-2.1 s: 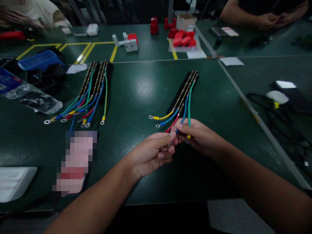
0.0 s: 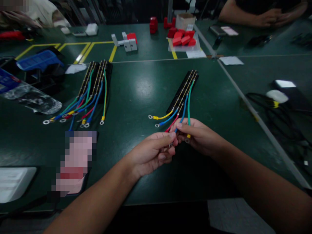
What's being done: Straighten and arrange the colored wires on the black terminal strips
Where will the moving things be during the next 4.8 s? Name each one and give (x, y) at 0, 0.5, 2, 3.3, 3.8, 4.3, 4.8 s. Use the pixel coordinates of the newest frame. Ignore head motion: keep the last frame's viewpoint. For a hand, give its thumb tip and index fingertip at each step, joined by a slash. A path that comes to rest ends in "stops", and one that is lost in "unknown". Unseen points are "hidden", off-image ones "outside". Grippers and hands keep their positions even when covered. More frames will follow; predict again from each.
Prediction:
left hand: (176, 135)/(177, 144) (176, 136)/(183, 142) (176, 135)/(177, 145) (175, 133)/(182, 143) (166, 127)/(170, 135) (171, 130)/(175, 132) (164, 127)/(170, 128)
right hand: (175, 125)/(175, 132) (176, 126)/(173, 132) (175, 126)/(173, 133) (175, 126)/(173, 135) (179, 119)/(182, 127) (184, 115)/(184, 120) (179, 120)/(183, 127)

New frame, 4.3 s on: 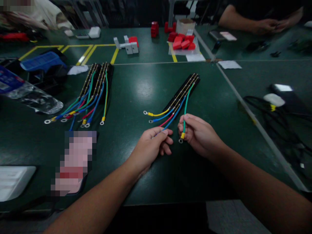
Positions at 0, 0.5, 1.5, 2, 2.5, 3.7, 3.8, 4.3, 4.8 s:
black terminal strip with colored wires: (179, 99) (180, 100) (184, 103) (185, 102) (185, 103) stops
left hand: (170, 131)/(174, 133) (163, 128)/(169, 129) (154, 123)/(162, 121) (166, 128)/(168, 133) (172, 131)/(177, 140) (172, 135)/(177, 142) (173, 136)/(178, 142) (175, 136)/(177, 142) (174, 137)/(180, 142)
right hand: (183, 117)/(183, 122) (178, 122)/(181, 129) (179, 124)/(178, 131) (179, 122)/(181, 127) (180, 120)/(182, 125) (176, 124)/(176, 130) stops

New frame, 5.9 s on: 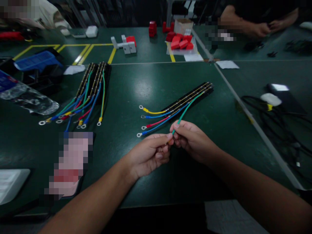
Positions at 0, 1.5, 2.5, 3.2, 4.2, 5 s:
right hand: (172, 126)/(172, 131) (173, 125)/(173, 131) (173, 125)/(172, 130) (181, 115)/(180, 117) (187, 110)/(187, 110) (189, 110)/(193, 108)

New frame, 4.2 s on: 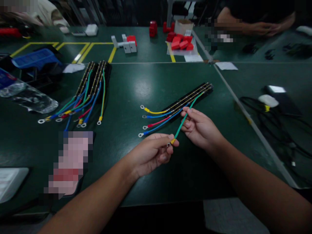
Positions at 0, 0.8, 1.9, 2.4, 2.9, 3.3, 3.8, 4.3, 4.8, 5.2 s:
right hand: (187, 110)/(187, 110) (190, 110)/(193, 108) (176, 123)/(173, 127) (177, 123)/(171, 120) (178, 119)/(177, 128) (177, 121)/(178, 129) (176, 123)/(177, 130) (176, 122)/(177, 130) (174, 122)/(176, 128) (175, 120)/(176, 127)

